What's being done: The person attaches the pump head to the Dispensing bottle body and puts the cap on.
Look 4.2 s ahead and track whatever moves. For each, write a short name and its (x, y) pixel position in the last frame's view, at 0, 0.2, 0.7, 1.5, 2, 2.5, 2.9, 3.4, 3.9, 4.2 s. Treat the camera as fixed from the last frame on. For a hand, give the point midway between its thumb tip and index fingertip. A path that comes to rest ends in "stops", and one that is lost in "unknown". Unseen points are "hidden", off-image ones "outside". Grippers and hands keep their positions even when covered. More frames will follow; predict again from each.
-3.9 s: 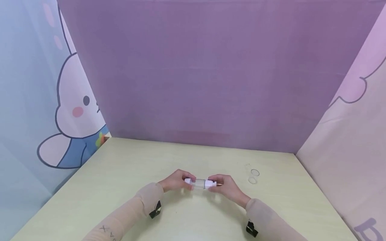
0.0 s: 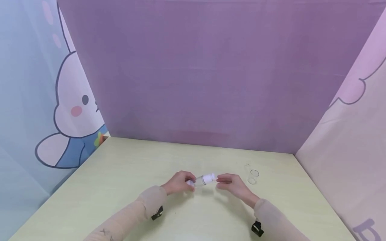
clear plastic cap: (253, 177) (253, 177) (253, 177) (253, 177) (253, 176) (253, 177) (253, 175) (251, 173) (250, 168) (248, 167)
right hand: (216, 181) (224, 182) (245, 181) (258, 182) (254, 178) (252, 177) (252, 176) (251, 173) (249, 168) (248, 166)

